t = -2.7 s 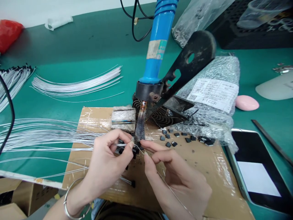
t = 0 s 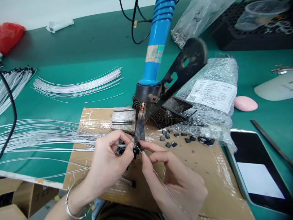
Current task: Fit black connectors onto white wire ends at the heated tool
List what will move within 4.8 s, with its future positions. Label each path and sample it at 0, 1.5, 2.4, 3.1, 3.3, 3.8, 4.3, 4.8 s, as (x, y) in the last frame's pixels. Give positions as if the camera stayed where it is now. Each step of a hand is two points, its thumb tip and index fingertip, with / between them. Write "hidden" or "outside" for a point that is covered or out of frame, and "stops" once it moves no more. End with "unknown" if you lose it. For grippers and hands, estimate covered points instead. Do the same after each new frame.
right hand: (144, 156)/(146, 166) (143, 156)/(145, 165) (144, 153)/(145, 163) (144, 154)/(144, 162) (144, 155)/(145, 164) (144, 155)/(145, 165) (145, 152)/(143, 160) (144, 153)/(144, 161)

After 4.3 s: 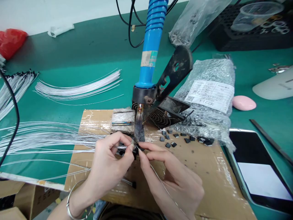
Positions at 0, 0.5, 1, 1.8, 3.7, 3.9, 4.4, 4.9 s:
thin silver solder wire: (163, 185) (162, 185) (162, 185) (182, 160) (183, 171) (153, 182) (153, 201) (163, 175)
white wires with black connector: (85, 145) (84, 146) (84, 146) (79, 150) hidden hidden hidden hidden
small set of white wires: hidden hidden hidden hidden (13, 114) (59, 141) (73, 155) (82, 155)
left hand: (132, 146)/(134, 152) (131, 145)/(133, 152) (131, 146)/(133, 152) (121, 150)/(121, 159) (77, 130)/(73, 137) (91, 171)/(82, 180) (120, 180)/(124, 168) (131, 167)/(128, 175)
right hand: (144, 152)/(142, 160) (143, 154)/(143, 161) (144, 155)/(143, 163) (186, 157)/(176, 150) (187, 163)/(166, 165) (150, 178)/(146, 191) (136, 179)/(137, 195) (168, 165)/(141, 165)

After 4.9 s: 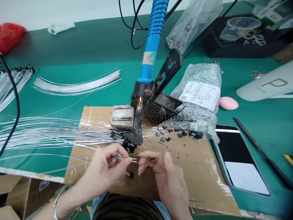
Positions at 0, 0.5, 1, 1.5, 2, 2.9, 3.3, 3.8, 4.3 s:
thin silver solder wire: (159, 163) (158, 168) (157, 167) (157, 166) (157, 166) (159, 168) (157, 169) (159, 168) (160, 169)
right hand: (163, 153)/(139, 156) (136, 158)/(134, 162) (138, 158)/(134, 163) (137, 158)/(135, 166) (138, 158)/(133, 164) (145, 156)/(135, 153) (135, 158)/(133, 159) (137, 156)/(134, 162) (138, 158)/(135, 163)

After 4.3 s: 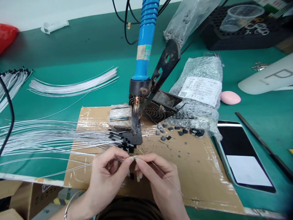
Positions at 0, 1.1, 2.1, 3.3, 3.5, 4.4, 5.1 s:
thin silver solder wire: (160, 171) (158, 168) (196, 171) (170, 165) (167, 165) (166, 167) (160, 167)
small set of white wires: (82, 154) (83, 154) (82, 154) (82, 153) (83, 150) (85, 148) (86, 143)
small black connector: (169, 137) (169, 137) (168, 138) (140, 150) (136, 150) (137, 150) (135, 141)
left hand: (130, 156)/(130, 164) (128, 157)/(130, 162) (127, 154)/(131, 159) (128, 150)/(130, 157) (130, 150)/(132, 158) (132, 151)/(132, 159) (131, 141)/(131, 148)
right hand: (137, 160)/(134, 165) (139, 158)/(135, 163) (168, 138)/(168, 140) (141, 147)/(141, 149) (137, 147)/(137, 150) (138, 148)/(138, 152) (150, 152)/(152, 164)

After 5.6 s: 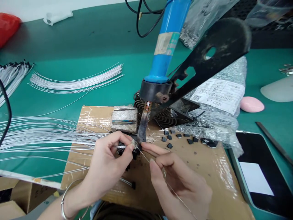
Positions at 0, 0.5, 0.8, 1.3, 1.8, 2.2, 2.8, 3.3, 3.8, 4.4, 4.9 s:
right hand: (150, 159)/(153, 174) (150, 158)/(154, 173) (149, 157)/(153, 173) (150, 158)/(153, 172) (149, 157)/(152, 171) (148, 159)/(152, 172) (147, 159)/(150, 172) (147, 160)/(149, 170) (148, 161)/(150, 173) (148, 160)/(149, 171) (146, 160)/(148, 170)

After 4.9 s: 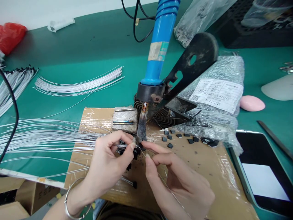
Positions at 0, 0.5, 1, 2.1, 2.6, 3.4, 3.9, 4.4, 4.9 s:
right hand: (146, 159)/(147, 168) (145, 158)/(146, 166) (146, 158)/(147, 169) (146, 157)/(146, 165) (145, 156)/(145, 164) (144, 156)/(144, 162) stops

